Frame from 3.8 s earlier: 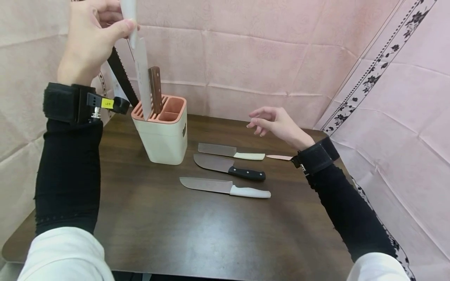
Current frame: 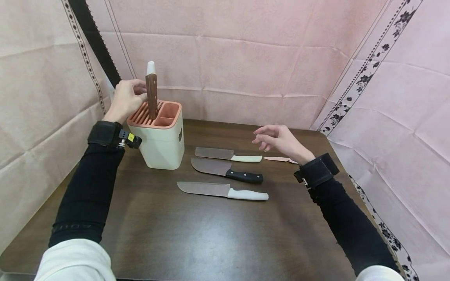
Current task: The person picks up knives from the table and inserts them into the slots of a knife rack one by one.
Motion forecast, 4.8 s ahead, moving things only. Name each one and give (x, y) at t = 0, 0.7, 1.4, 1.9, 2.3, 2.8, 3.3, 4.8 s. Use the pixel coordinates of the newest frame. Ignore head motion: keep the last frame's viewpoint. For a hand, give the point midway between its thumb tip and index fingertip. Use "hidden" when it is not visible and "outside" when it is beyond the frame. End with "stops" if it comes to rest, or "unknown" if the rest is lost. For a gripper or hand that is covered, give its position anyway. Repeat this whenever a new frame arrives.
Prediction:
small knife with pink blade: (286, 159) (286, 159) (286, 159) (286, 159) (290, 158) (292, 159) (293, 153) (281, 137)
left hand: (148, 90) (150, 91) (149, 94) (148, 97) (145, 102) (151, 113) (164, 118) (209, 135)
right hand: (254, 136) (257, 137) (262, 139) (294, 148) (304, 158) (304, 164) (308, 156) (286, 119)

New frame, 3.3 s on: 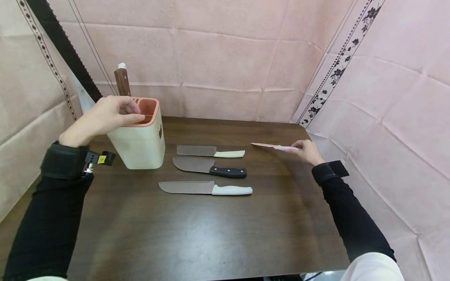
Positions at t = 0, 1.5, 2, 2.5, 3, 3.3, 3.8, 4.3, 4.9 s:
small knife with pink blade: (275, 147) (263, 131) (250, 131) (241, 132) (232, 133) (226, 134) (217, 136) (210, 134) (204, 133)
left hand: (140, 116) (190, 133) (194, 135) (198, 136) (200, 137) (202, 137) (204, 136) (211, 135) (209, 132)
right hand: (289, 149) (267, 114) (253, 114) (244, 114) (235, 114) (230, 115) (221, 117) (214, 118) (211, 114)

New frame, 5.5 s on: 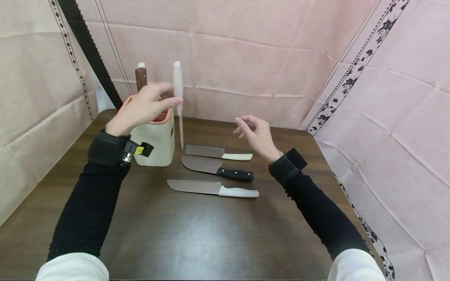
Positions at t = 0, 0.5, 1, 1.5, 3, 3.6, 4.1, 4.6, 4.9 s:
small knife with pink blade: (179, 106) (148, 80) (118, 67) (122, 73) (133, 89) stops
large knife with flat-ended white handle: (215, 188) (215, 188) (215, 188) (215, 188) (215, 188) (217, 187) (218, 177) (219, 157) (241, 154)
left hand: (179, 99) (145, 76) (110, 58) (117, 65) (135, 103) (143, 116) (155, 123) (161, 123) (163, 120)
right hand: (235, 123) (237, 124) (236, 125) (239, 127) (248, 169) (250, 194) (253, 172) (243, 132) (245, 115)

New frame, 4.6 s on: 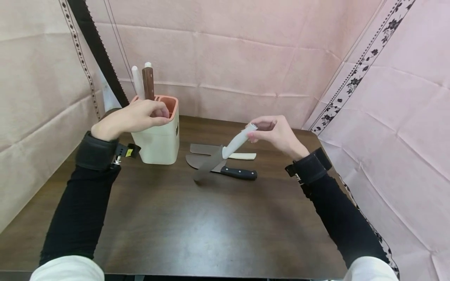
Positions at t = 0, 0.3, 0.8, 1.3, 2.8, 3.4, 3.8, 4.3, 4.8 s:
large knife with flat-ended white handle: (223, 155) (245, 151) (246, 144) (236, 140) (217, 135) (213, 135) (209, 129) (193, 109) (174, 86)
left hand: (167, 121) (168, 118) (180, 123) (187, 125) (213, 124) (218, 123) (212, 115) (195, 94) (173, 68)
right hand: (247, 131) (249, 114) (254, 105) (244, 100) (221, 95) (217, 94) (222, 101) (233, 125) (239, 134)

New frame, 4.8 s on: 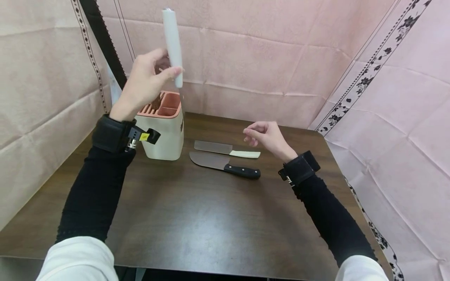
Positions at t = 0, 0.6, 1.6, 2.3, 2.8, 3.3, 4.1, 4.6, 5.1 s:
large knife with flat-ended white handle: (179, 83) (147, 57) (131, 51) (131, 63) (134, 71) (140, 70) (145, 65) stops
left hand: (178, 64) (140, 26) (125, 21) (125, 41) (132, 58) (140, 67) (144, 77) (145, 79) (145, 83)
right hand: (243, 132) (243, 137) (244, 138) (244, 141) (247, 143) (248, 144) (251, 146) (252, 159) (249, 174)

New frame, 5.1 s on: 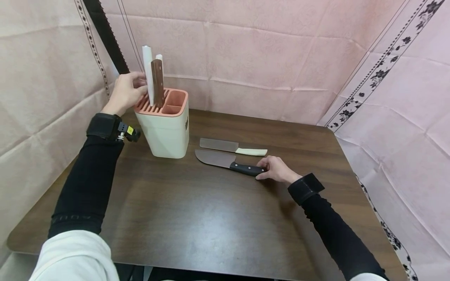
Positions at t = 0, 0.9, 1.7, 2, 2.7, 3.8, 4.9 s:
black-handled knife: (231, 163) (236, 154) (248, 139) (264, 135) (263, 135) (253, 133) (242, 131)
left hand: (147, 80) (143, 83) (147, 103) (165, 111) (199, 119) (212, 124) (221, 127)
right hand: (255, 173) (261, 152) (262, 116) (271, 109) (271, 104) (258, 101) (246, 99)

